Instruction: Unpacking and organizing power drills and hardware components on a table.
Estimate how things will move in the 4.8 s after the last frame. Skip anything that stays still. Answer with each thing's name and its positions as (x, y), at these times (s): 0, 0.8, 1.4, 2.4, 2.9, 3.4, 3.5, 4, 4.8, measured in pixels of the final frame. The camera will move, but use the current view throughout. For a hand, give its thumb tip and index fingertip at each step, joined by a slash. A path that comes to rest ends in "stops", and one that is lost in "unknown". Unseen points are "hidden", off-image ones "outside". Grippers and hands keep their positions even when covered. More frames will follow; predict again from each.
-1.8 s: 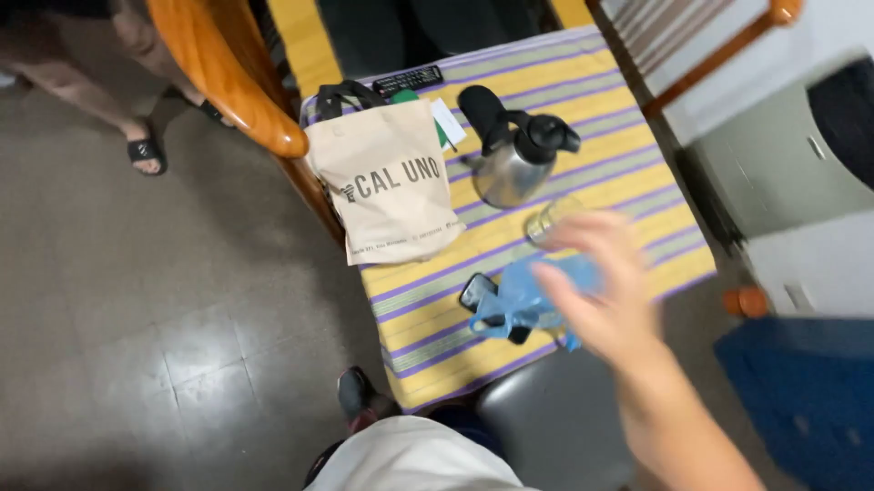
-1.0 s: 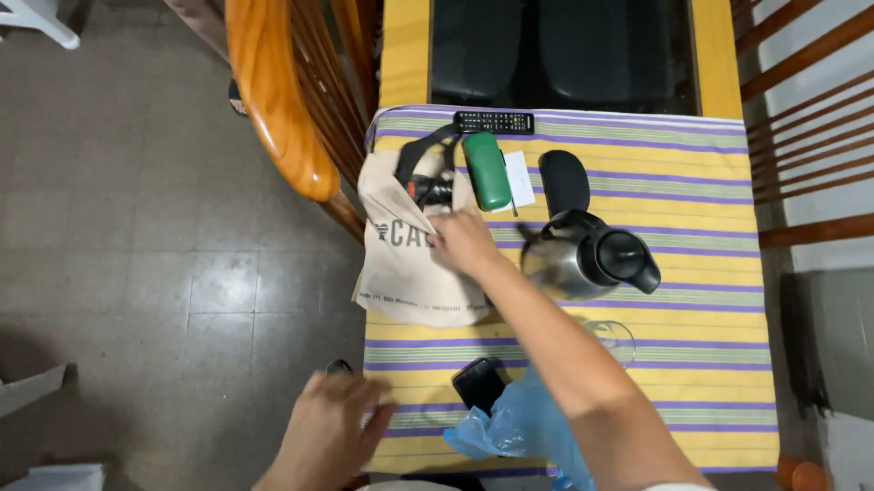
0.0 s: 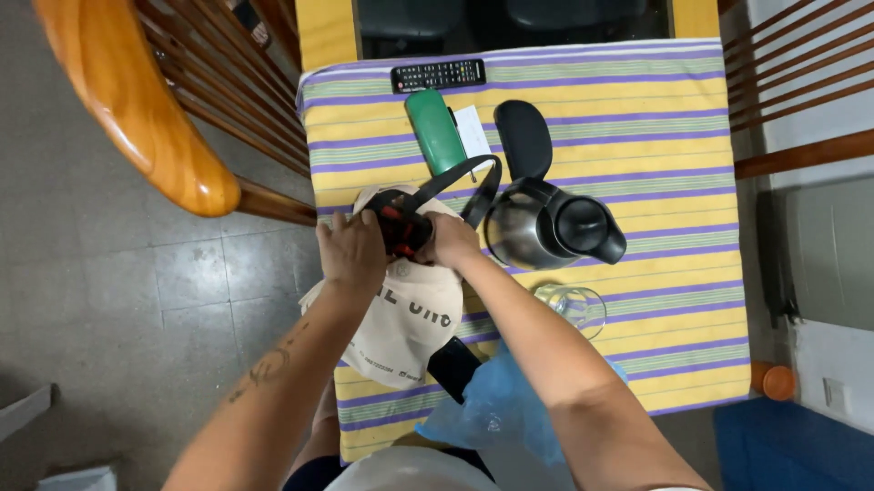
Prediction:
beige canvas tote bag: (399, 300) (387, 293) (395, 288) (419, 269) (411, 278) stops
red and black cordless drill: (402, 229) (382, 223) (391, 227) (374, 214) (377, 221) (373, 220) stops
steel thermos jug: (549, 228) (549, 228) (549, 228) (549, 228) (543, 224) (625, 183) (642, 170) (659, 168) (659, 168)
clear drinking glass: (574, 310) (574, 310) (574, 310) (574, 310) (574, 310) (574, 310) (574, 310) (574, 310) (672, 247)
left hand: (379, 250)/(365, 231) (366, 255)/(327, 192) (365, 265)/(353, 225) (398, 238)/(365, 197) (396, 240)/(364, 219) (393, 237)/(366, 215) (394, 236)/(365, 216) (393, 233)/(363, 215) (388, 234)/(360, 220)
right hand: (415, 261)/(419, 225) (424, 249)/(426, 206) (423, 245)/(444, 224) (422, 333)/(427, 343) (562, 253)/(581, 208) (649, 188)/(677, 169) (663, 173)/(699, 141) (566, 329)/(566, 252) (670, 272)/(682, 225)

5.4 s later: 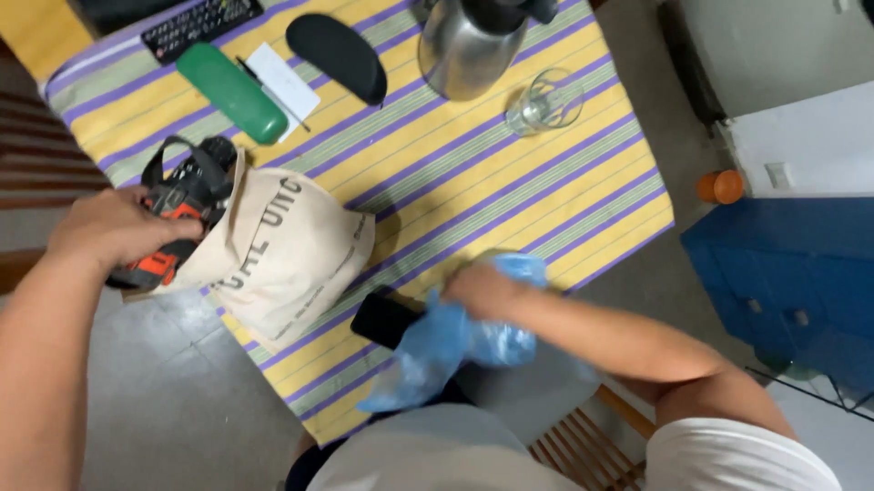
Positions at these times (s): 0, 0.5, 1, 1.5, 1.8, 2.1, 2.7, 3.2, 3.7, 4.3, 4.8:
beige canvas tote bag: (287, 255) (287, 255) (287, 255) (266, 277) (273, 259) (285, 265) (276, 271) (230, 250) (254, 231) (225, 239) (229, 253)
red and black cordless drill: (178, 218) (176, 213) (184, 207) (161, 242) (189, 204) (208, 190) (196, 222) (192, 141) (235, 122) (199, 150) (155, 143)
blue plastic bag: (457, 331) (405, 139) (420, 128) stops
left hand: (202, 229)/(167, 221) (202, 225)/(159, 199) (214, 243)/(160, 206) (128, 280)/(133, 292) (188, 303)/(171, 302) (243, 219)/(191, 198) (185, 263)/(165, 218) (218, 272)/(213, 261) (224, 212)/(189, 199) (209, 188)/(159, 148) (163, 165)/(117, 156)
right hand: (468, 293)/(437, 290) (430, 137)/(424, 85) (212, 222)/(151, 151) (224, 223)/(164, 188) (238, 203)/(192, 166) (253, 196)/(220, 169) (225, 241)/(194, 203) (241, 164)/(247, 140) (280, 153)/(287, 132) (276, 170)/(258, 136) (296, 259)/(310, 248)

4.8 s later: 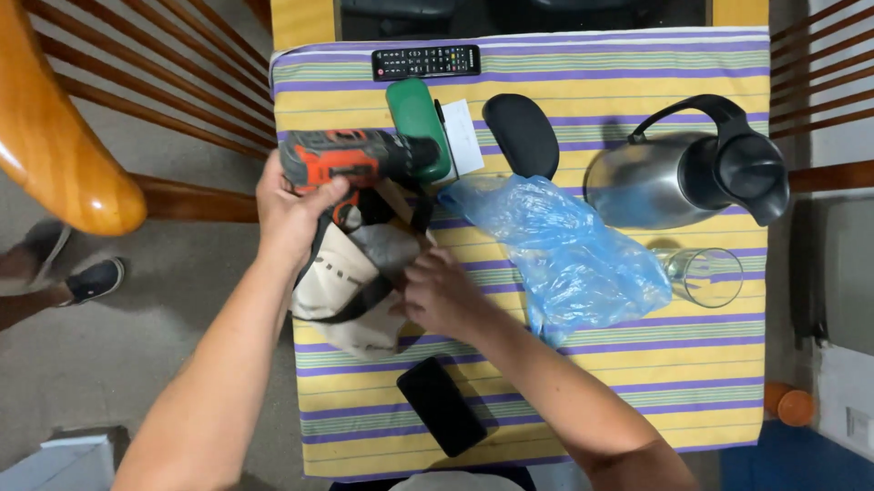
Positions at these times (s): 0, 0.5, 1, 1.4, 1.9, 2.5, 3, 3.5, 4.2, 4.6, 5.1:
beige canvas tote bag: (358, 284) (351, 286) (391, 293) (390, 290) (388, 293) (388, 286) (397, 289) (396, 280) (386, 271) (386, 271) (380, 295)
red and black cordless drill: (352, 161) (432, 260) (482, 241) (482, 284) (486, 259) (488, 259) (501, 264) (626, 295) (563, 352) (552, 353) (573, 357)
yellow and black cordless drill: hidden hidden hidden hidden hidden hidden hidden (428, 224) (429, 222) (438, 233) (450, 283)
left hand: (347, 182)/(317, 157) (422, 291)/(415, 221) (404, 246)/(399, 234) (404, 276)/(410, 233) (420, 257)/(403, 218) (410, 252)/(386, 207) (400, 278)/(388, 224) (396, 255)/(403, 229) (433, 241)/(411, 231) (463, 254)/(418, 232) (473, 285)/(431, 251)
right hand: (398, 308)/(414, 303) (438, 297)/(467, 234) (475, 278)/(503, 248) (478, 312)/(503, 274) (479, 298)/(505, 278) (474, 305)/(492, 281) (501, 316)/(513, 289) (624, 355)/(613, 315) (583, 387)/(578, 367) (564, 382)/(581, 383) (472, 291)/(477, 265)

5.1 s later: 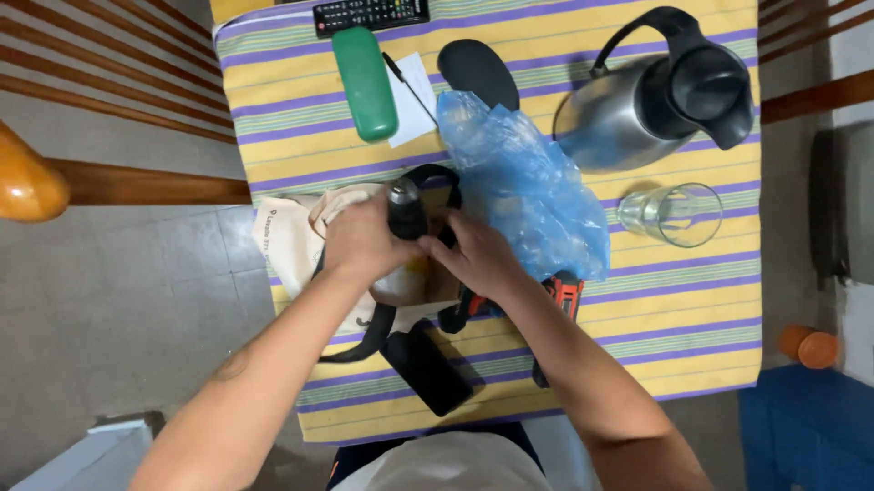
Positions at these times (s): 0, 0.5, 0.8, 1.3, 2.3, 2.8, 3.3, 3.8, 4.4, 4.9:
beige canvas tote bag: (348, 259) (379, 240) (385, 249) (387, 210) (389, 202) (384, 210) (363, 186) (371, 207) (342, 208) (354, 197)
yellow and black cordless drill: (404, 239) (257, 307) (238, 354) (225, 467) (343, 338) (346, 371) stops
white plastic bag: hidden (396, 284) (396, 284) (396, 284) (396, 284) (396, 284) (368, 257) (397, 259) (429, 243) (428, 246)
left hand: (429, 240)/(388, 209) (173, 277)/(234, 233) (155, 325)/(241, 284) outside/(271, 446) (386, 385)/(396, 372) (372, 254)/(373, 231) (328, 244)/(324, 212) (321, 218)/(309, 211) (276, 203)/(273, 200) (373, 272)/(378, 266)
right hand: (430, 245)/(438, 220) (424, 309)/(459, 242) (439, 263)/(435, 228) (457, 213)/(459, 199) (408, 287)/(416, 276) (408, 270)/(407, 224) (350, 269)/(349, 204) (408, 242)/(408, 220) (463, 233)/(456, 194) (424, 244)/(440, 188)

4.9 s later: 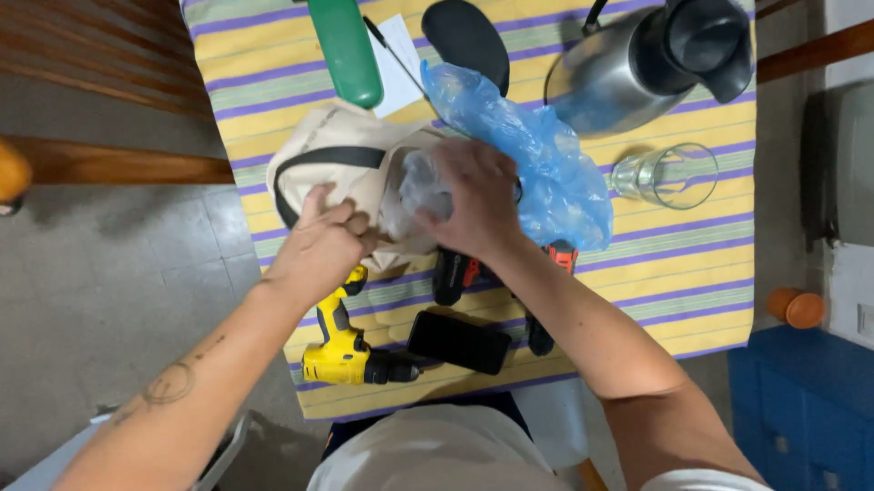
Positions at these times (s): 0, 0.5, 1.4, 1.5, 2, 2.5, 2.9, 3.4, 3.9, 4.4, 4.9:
beige canvas tote bag: (341, 170) (338, 162) (386, 217) (379, 206) (326, 120) (356, 114) stops
white plastic bag: (417, 198) (420, 211) (501, 201) (491, 186) (331, 189) (362, 174) (372, 173) (393, 169) (395, 172) (386, 172) (380, 185)
small white bottle: hidden hidden hidden hidden hidden hidden hidden (407, 198) (384, 193) (362, 189) (290, 241)
left hand: (364, 247)/(369, 240) (329, 254)/(334, 255) (293, 227)/(303, 194) (326, 209)/(331, 192) (272, 142)/(312, 123) (398, 232)/(382, 185) (379, 224)/(367, 208) (380, 211)/(364, 182) (429, 221)/(390, 183) (382, 205)/(342, 192) (306, 269)/(283, 230)
right hand: (415, 216)/(430, 156) (430, 171)/(427, 169) (657, 136)/(657, 148) (669, 90)/(663, 105) (325, 107)/(345, 128) (411, 156)/(417, 149) (398, 204)/(417, 219) (464, 234)/(461, 168) (455, 250)/(453, 181) (430, 241)/(434, 218) (425, 263)/(430, 223)

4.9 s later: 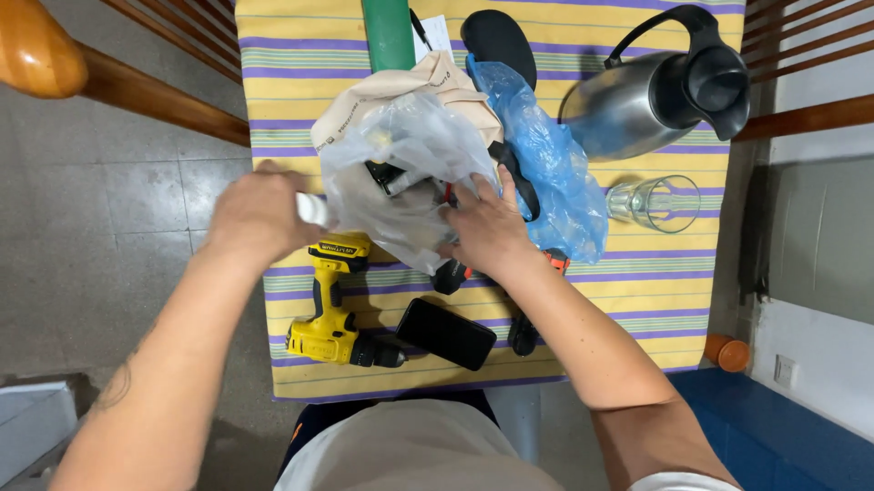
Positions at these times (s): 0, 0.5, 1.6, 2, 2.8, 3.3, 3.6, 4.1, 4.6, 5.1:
white plastic bag: (407, 170) (395, 181) (417, 167) (419, 170) (425, 177) (425, 177) (425, 177) (426, 165) (411, 183) (411, 183)
small grey box: hidden hidden hidden hidden hidden hidden hidden hidden (396, 304) (394, 332)
left hand: (322, 239)/(303, 199) (322, 220)/(303, 185) (443, 208)/(444, 211) (417, 223)/(431, 218) (386, 208)/(389, 213) (349, 290)/(340, 295) (395, 254)/(401, 251) (419, 164)/(409, 143) (412, 333)/(385, 255) (389, 328)/(403, 303)
right hand: (436, 252)/(444, 216) (461, 164)/(440, 141) (507, 184)/(494, 167) (501, 190)/(507, 174) (524, 308)/(534, 311) (509, 324)/(519, 326) (498, 301)/(508, 306) (454, 233)/(466, 200) (396, 352)/(406, 300) (385, 317)/(388, 288)

